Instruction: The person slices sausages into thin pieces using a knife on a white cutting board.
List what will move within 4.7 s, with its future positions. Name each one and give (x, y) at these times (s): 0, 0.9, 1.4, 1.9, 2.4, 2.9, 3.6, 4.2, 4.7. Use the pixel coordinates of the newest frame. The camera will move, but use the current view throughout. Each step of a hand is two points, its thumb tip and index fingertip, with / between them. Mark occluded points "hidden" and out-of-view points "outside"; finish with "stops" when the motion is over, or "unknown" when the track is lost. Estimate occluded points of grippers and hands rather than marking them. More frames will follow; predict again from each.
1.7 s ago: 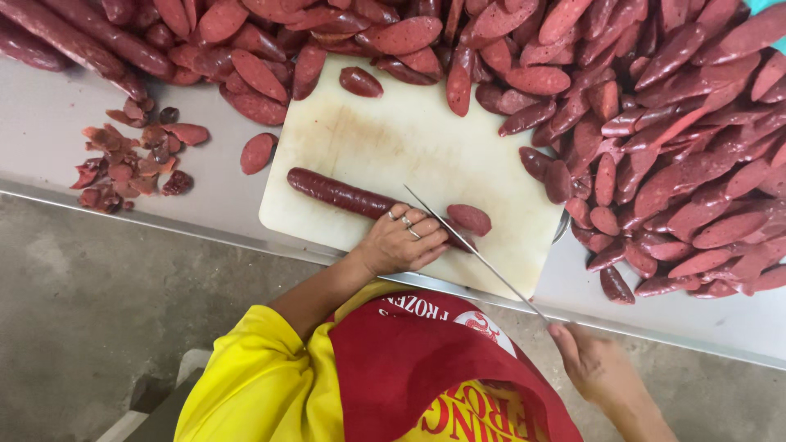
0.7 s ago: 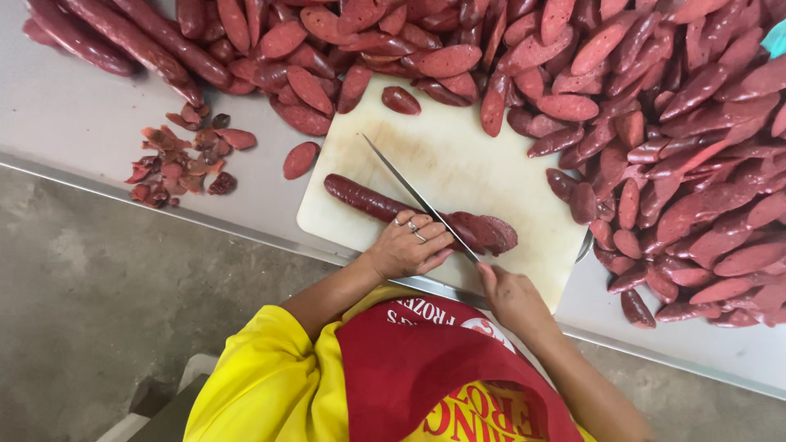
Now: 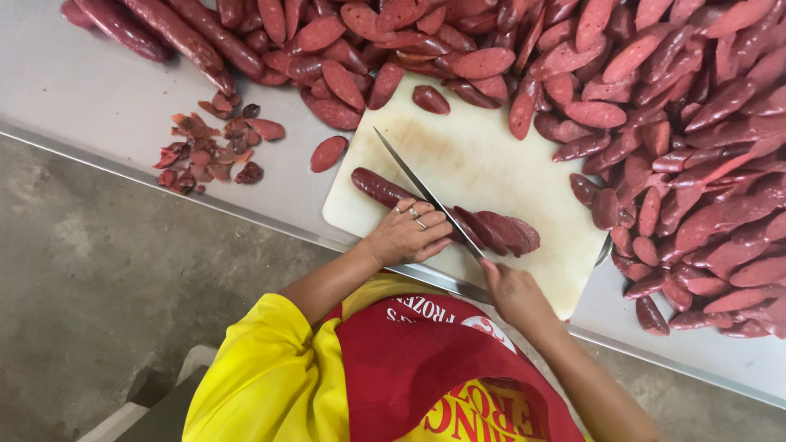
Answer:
large knife with wooden handle: (447, 215) (447, 216) (433, 213) (475, 278) (453, 254) (407, 211) (537, 269) (482, 137) (631, 150)
dark red sausage: (440, 215) (461, 219) (470, 227) (474, 228) (476, 225) (464, 220) (453, 214) outside hidden
left hand: (447, 241)/(448, 229) (428, 237)/(431, 225) (425, 241)/(429, 227) (413, 232)/(415, 220) (397, 220)/(394, 205) (390, 217)/(389, 204) (428, 171)/(422, 145) (443, 57)/outside (507, 296)/(559, 276)
right hand: (487, 266)/(491, 276) (483, 253)/(490, 270) (466, 258)/(472, 271) (516, 332)/(524, 335) (497, 300)/(499, 304) (441, 250)/(454, 267) (563, 319)/(532, 348) (511, 158)/(489, 211) (623, 228)/(562, 251)

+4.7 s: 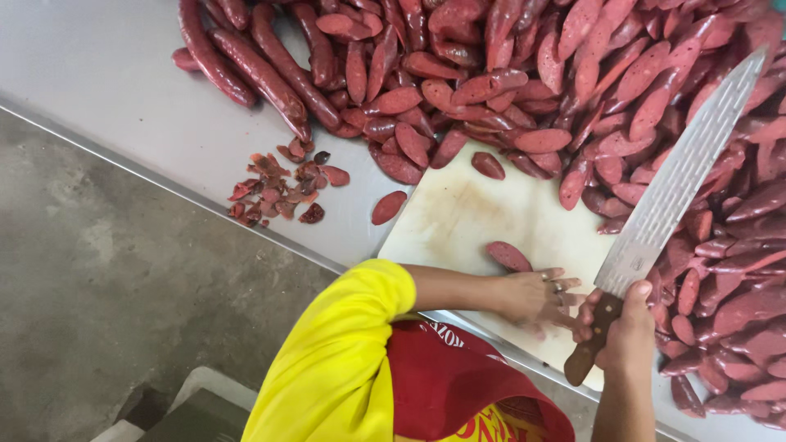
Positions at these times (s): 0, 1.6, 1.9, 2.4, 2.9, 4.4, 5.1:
large knife with wooden handle: (657, 215) (544, 223) (562, 203) (614, 279) (556, 352) (511, 290) (499, 276)
short dark red sausage: (259, 74) (259, 74) (241, 82) (445, 168) (467, 272) (469, 272) (475, 276)
left hand: (536, 342)/(587, 326) outside (257, 71)/(215, 71) (442, 186)/(432, 170) (499, 305)/(518, 291) (490, 294)/(495, 287) (492, 297)/(494, 287)
right hand: (652, 282)/(593, 300) (550, 292)/(521, 315) (553, 291)/(544, 295) (578, 351)/(556, 360) (608, 417)/(603, 441) (556, 338)/(555, 350) (546, 332)/(552, 355)

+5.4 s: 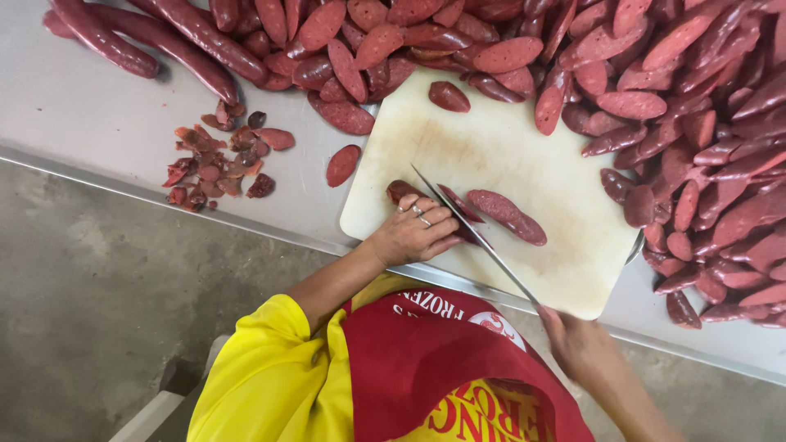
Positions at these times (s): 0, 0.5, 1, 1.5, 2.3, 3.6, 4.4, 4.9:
large knife with wooden handle: (497, 260) (492, 259) (448, 211) (418, 187) (417, 206) (461, 246) (417, 230) (432, 250)
short dark red sausage: (445, 212) (463, 214) (467, 212) (467, 211) (451, 208) (449, 194) stops
left hand: (456, 240)/(456, 226) (441, 233)/(441, 222) (423, 225)/(427, 213) (425, 226)/(425, 212) (407, 220)/(391, 197) (383, 210)/(365, 186) (388, 206)/(374, 195) (382, 217)/(371, 201)
right hand: (543, 307)/(546, 310) (541, 310)/(550, 333) (492, 260)/(501, 279) (457, 231)/(470, 255) (449, 239)/(464, 271) (506, 301)/(509, 316) (449, 280)/(468, 291) (466, 289)/(470, 302)

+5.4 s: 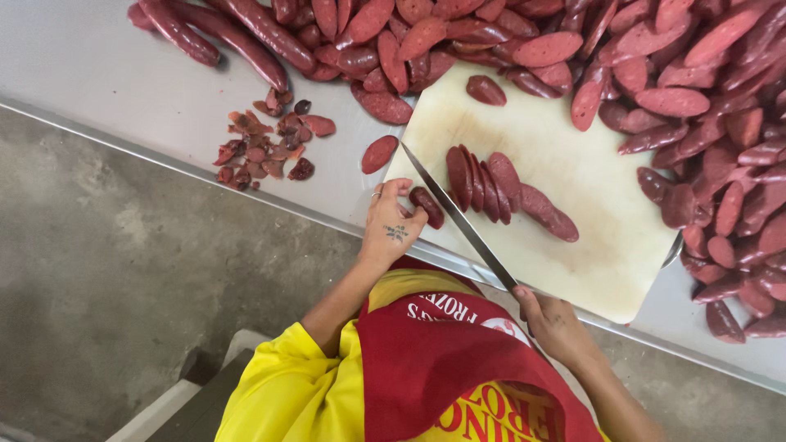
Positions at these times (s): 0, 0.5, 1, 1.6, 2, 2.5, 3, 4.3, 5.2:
large knife with wooden handle: (476, 241) (566, 240) (594, 262) (510, 252) (496, 178) (654, 78) (635, 187) (489, 164) (483, 169)
short dark red sausage: (491, 188) (491, 188) (496, 194) (460, 179) (457, 92) hidden hidden hidden hidden
small pile of sausage scraps: (269, 144) (269, 144) (269, 144) (269, 144) (269, 144) (269, 144) (269, 144) (249, 157) (257, 170)
left hand: (420, 210)/(407, 184) (467, 182)/(467, 163) (474, 190)/(494, 178) (477, 214)/(423, 171) (494, 118)/(431, 75) outside unknown
right hand: (518, 285)/(523, 306) (599, 296)/(567, 342) (621, 310)/(588, 358) (545, 279)/(530, 317) (532, 203)/(520, 254) (654, 168)/(589, 207) (624, 270)/(576, 288) (515, 232)/(495, 263) (508, 235)/(493, 267)

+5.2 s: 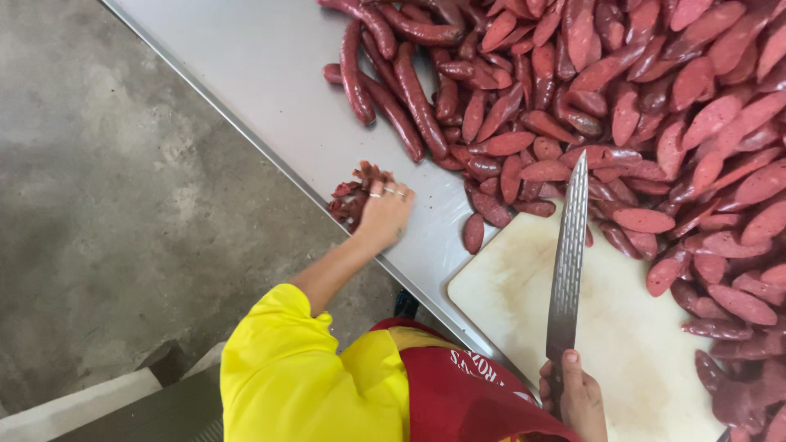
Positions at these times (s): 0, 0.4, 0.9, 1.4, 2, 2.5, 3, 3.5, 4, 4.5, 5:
large knife with wooden handle: (567, 282) (580, 298) (699, 347) (633, 416) outside (611, 412) (575, 329) (579, 358) (607, 433) (586, 380) (561, 320)
long dark red sausage: (418, 104) (416, 100) (529, 154) (546, 318) (553, 312) (548, 315) (549, 313) (551, 310) (558, 317) (569, 322) (577, 327)
left hand: (406, 208)/(409, 197) (428, 78)/(406, 70) (514, 193)/(511, 156) (575, 364)/(579, 343) (598, 370)/(601, 360) (591, 370)/(593, 361) (582, 361)/(588, 352) (571, 349)/(577, 340) (561, 342)/(567, 332) (552, 333)/(559, 326) (549, 333)/(558, 326)
right hand: (574, 348)/(544, 373) (583, 366)/(549, 386) (647, 424)/(603, 416) outside outside outside (614, 398)/(605, 412) (616, 425)/outside outside outside (596, 381)/(594, 405)

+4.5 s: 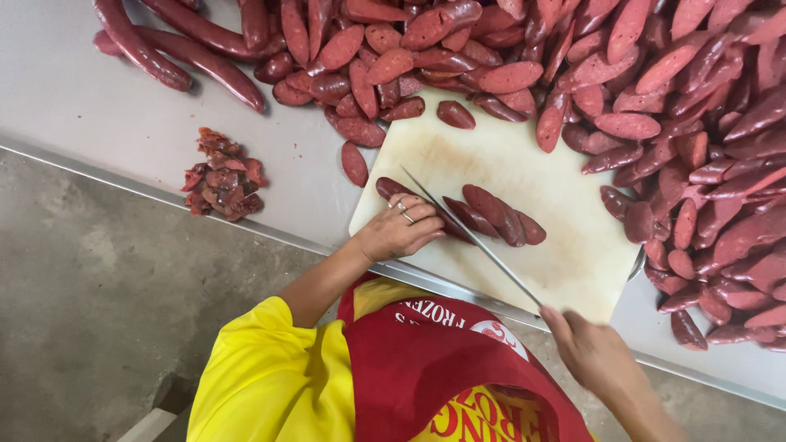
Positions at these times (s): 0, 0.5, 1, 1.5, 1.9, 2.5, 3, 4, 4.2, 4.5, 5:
large knife with wooden handle: (494, 258) (449, 215) (438, 209) (483, 276) (416, 193) (469, 274) (426, 219) (463, 228) (512, 59) (604, 87) (558, 155)
long dark red sausage: (457, 214) (465, 216) (469, 216) (476, 215) (471, 208) (464, 208) (460, 207) (428, 160) outside hidden hidden
left hand: (439, 236)/(440, 226) (435, 237)/(438, 228) (433, 233)/(433, 221) (423, 222)/(421, 210) (420, 222)/(416, 209) (397, 207)/(396, 193) (395, 213)/(393, 203) (464, 181)/(407, 127) outside (458, 228)/(483, 192) outside
right hand: (548, 311)/(551, 317) (495, 259)/(506, 277) (479, 260)/(491, 278) (523, 331)/(536, 344) (448, 231)/(466, 259) (517, 331)/(523, 342) (457, 248)/(475, 282) (493, 249)/(486, 298) (546, 114)/(507, 166) (597, 180)/(541, 210) (559, 232)/(514, 259)

